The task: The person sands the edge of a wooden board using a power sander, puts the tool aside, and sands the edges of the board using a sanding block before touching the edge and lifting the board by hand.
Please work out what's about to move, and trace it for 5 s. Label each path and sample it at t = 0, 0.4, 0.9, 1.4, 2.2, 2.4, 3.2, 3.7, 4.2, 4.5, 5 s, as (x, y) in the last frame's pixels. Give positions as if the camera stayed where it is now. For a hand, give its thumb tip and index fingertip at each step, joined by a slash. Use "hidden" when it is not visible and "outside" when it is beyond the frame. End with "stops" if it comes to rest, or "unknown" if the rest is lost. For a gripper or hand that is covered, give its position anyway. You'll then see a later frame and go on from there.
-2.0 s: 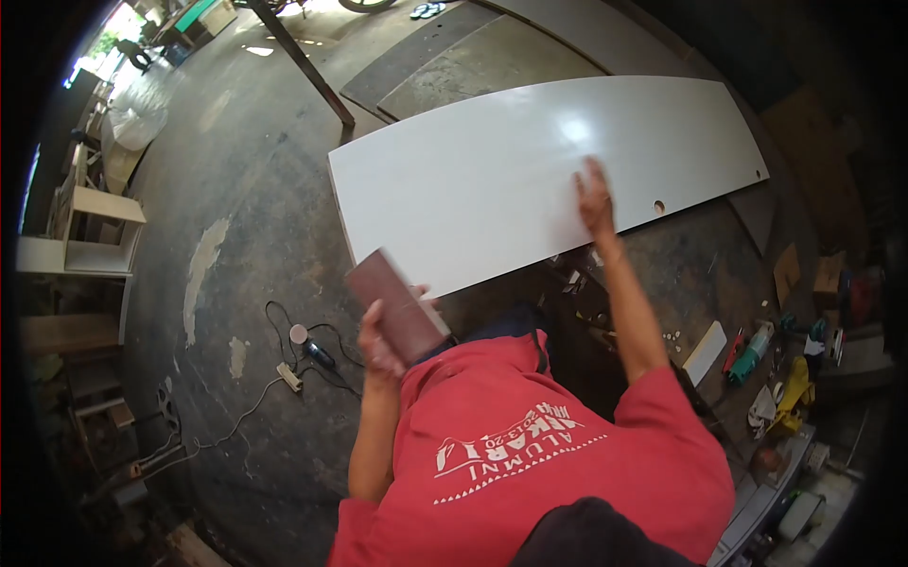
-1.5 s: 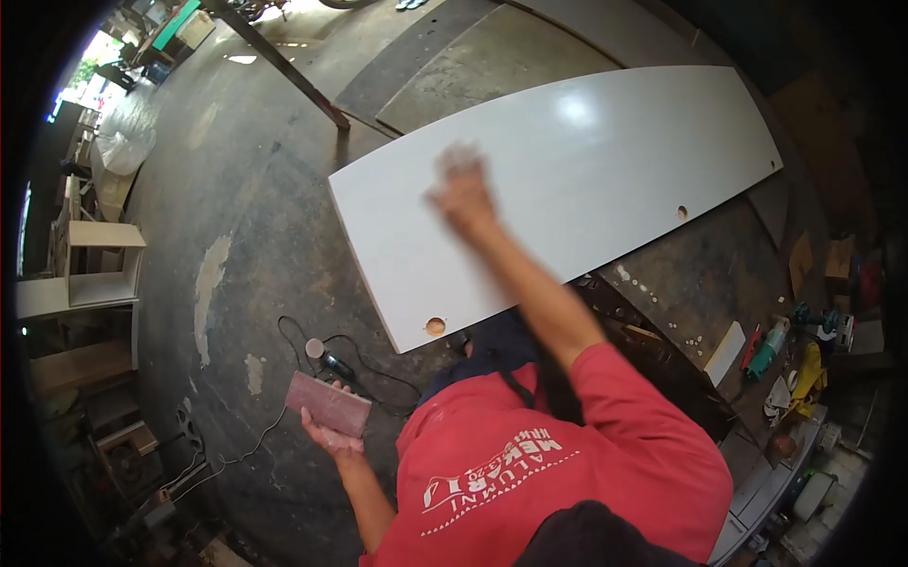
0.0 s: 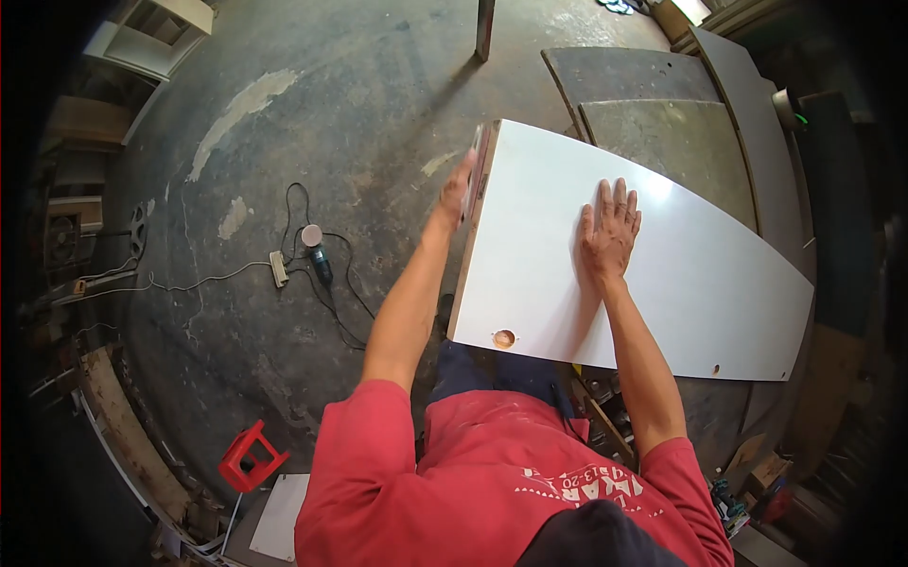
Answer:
reddish-brown sanding block: (475, 170) (470, 191) (451, 282) (447, 294) (443, 326) (456, 268) (464, 228) (479, 135) (439, 339) (365, 357) (554, 349)
left hand: (470, 151)/(490, 152) (474, 162)/(480, 155) (456, 254)/(466, 235) (452, 288)/(457, 267) (446, 306)/(445, 279) (457, 266)/(455, 242) (471, 203)/(466, 180) (469, 107)/(493, 117) (433, 329)/(447, 318) (349, 350)/(363, 338) (517, 370)/(532, 330)

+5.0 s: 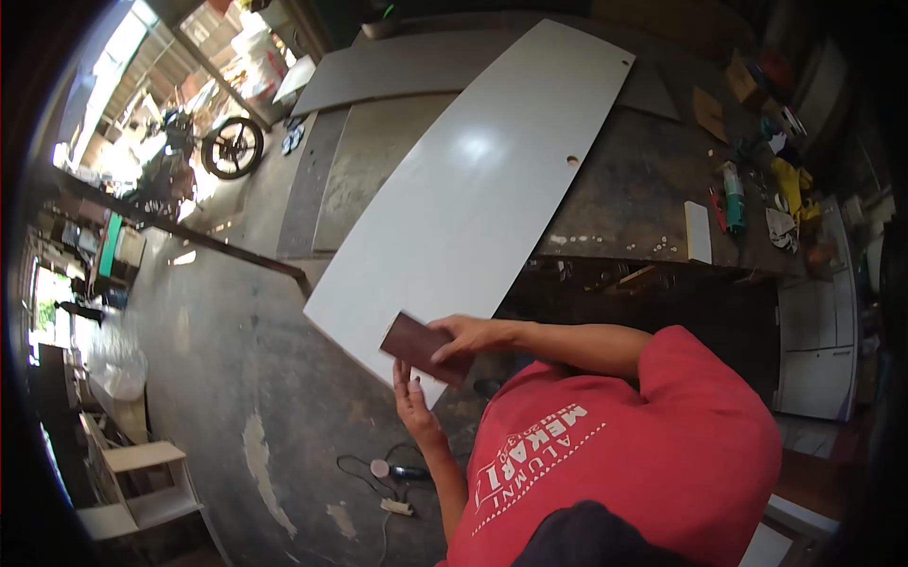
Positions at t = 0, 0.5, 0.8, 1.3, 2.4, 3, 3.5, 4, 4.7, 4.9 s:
white laminated wooden board: (490, 191) (490, 191) (490, 191) (490, 191) (490, 215) (485, 203) (448, 133) (473, 107) (509, 186) (502, 168)
reddish-brown sanding block: (427, 349) (645, 186) (663, 186) (663, 186) (663, 186) (663, 186) (663, 186) (663, 186) hidden hidden
left hand: (412, 385)/(396, 362) (421, 378)/(392, 376) (422, 381)/(393, 396) (460, 381)/(437, 415) (479, 308)/(484, 315) (466, 322)/(473, 322) (374, 250)/(384, 239) (297, 188)/(307, 187) (268, 178)/(281, 174) (227, 149)/(222, 143)
right hand: (435, 361)/(422, 342) (640, 177)/(652, 174) (625, 132)/(636, 126) (579, 95)/(584, 84) (454, 94)/(456, 93) (443, 103)/(459, 94) outside outside (414, 73)/(482, 58) (425, 73)/(493, 63)

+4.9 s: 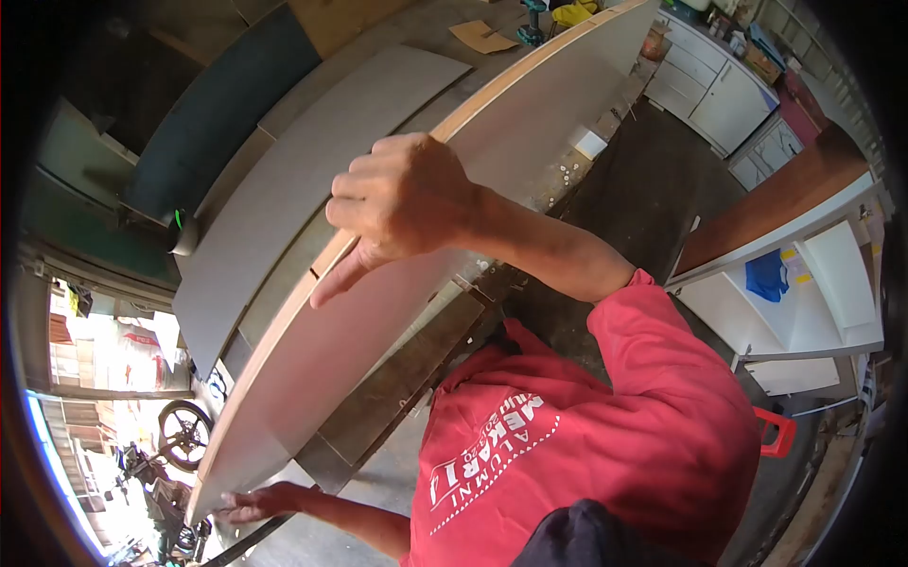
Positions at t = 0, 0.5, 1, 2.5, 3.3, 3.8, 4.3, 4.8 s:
white laminated wooden board: (404, 255) (423, 238) (323, 385) (277, 411) (254, 443) (268, 425) (301, 432) (281, 447)
left hand: (224, 494)/(211, 490) (238, 411)/(220, 391) (246, 460)/(220, 448) (201, 483)/(179, 489) (222, 522)/(200, 532) (274, 492)/(255, 490) (293, 479)/(279, 471) (262, 505)/(244, 498)
right hand: (328, 295)/(382, 219) (361, 275)/(398, 209) (378, 262)/(393, 208) (360, 212)/(382, 180) (226, 354)/(279, 338) (235, 358)/(293, 338) (259, 369)/(312, 347) (246, 386)/(297, 350)

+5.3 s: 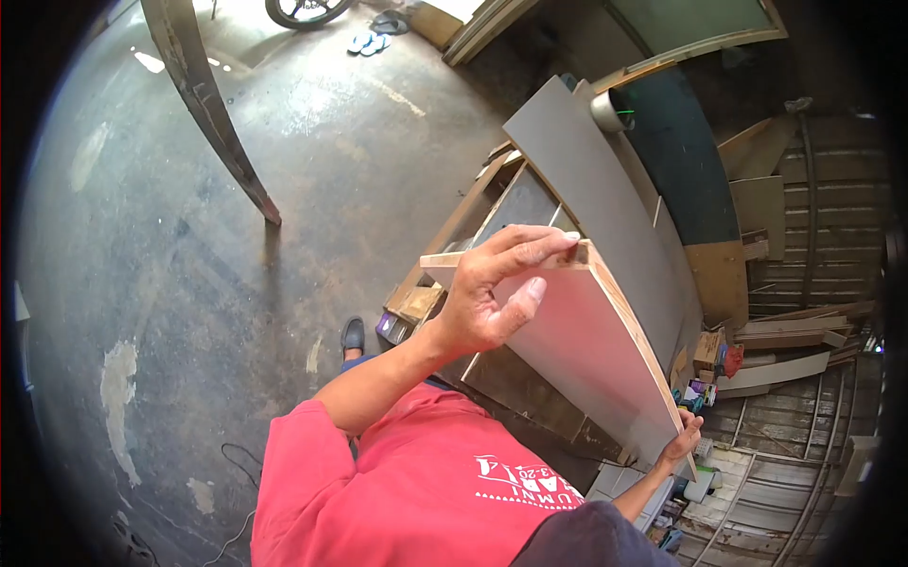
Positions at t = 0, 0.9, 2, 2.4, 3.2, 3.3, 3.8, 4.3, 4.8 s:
white laminated wooden board: (596, 347) (591, 340) (569, 332) (582, 337) (611, 378) (602, 378) (619, 403) (627, 415) (640, 442)
left hand: (531, 285)/(567, 239) (530, 228)/(527, 233) (416, 282)/(410, 252) (430, 292)/(420, 255) (421, 259)/(417, 249) (417, 256)/(416, 249) (401, 258)/(406, 254) (483, 321)/(480, 314) (522, 319)/(517, 315)
right hand: (703, 419)/(677, 412) (706, 405)/(682, 402) (704, 406)/(682, 399) (703, 407)/(684, 400) (704, 402)/(687, 413) (701, 404)/(686, 413) (697, 444)/(690, 443) (695, 448)/(685, 456) (693, 493)/(681, 499)

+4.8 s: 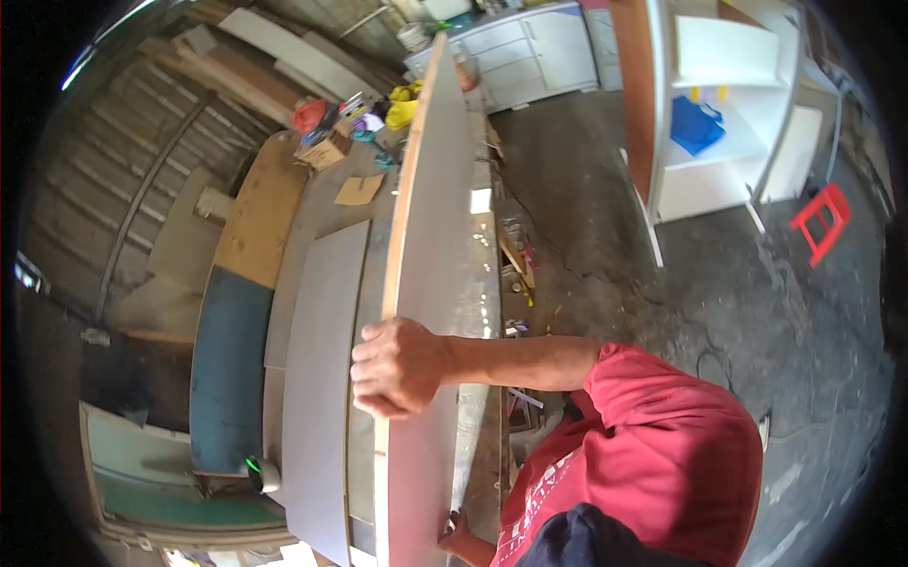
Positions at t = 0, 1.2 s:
white laminated wooden board: (426, 319) (706, 408)
left hand: (430, 523)/(432, 513) (485, 504)/(444, 472)
right hand: (360, 396)/(391, 385) (821, 310)/(798, 331)

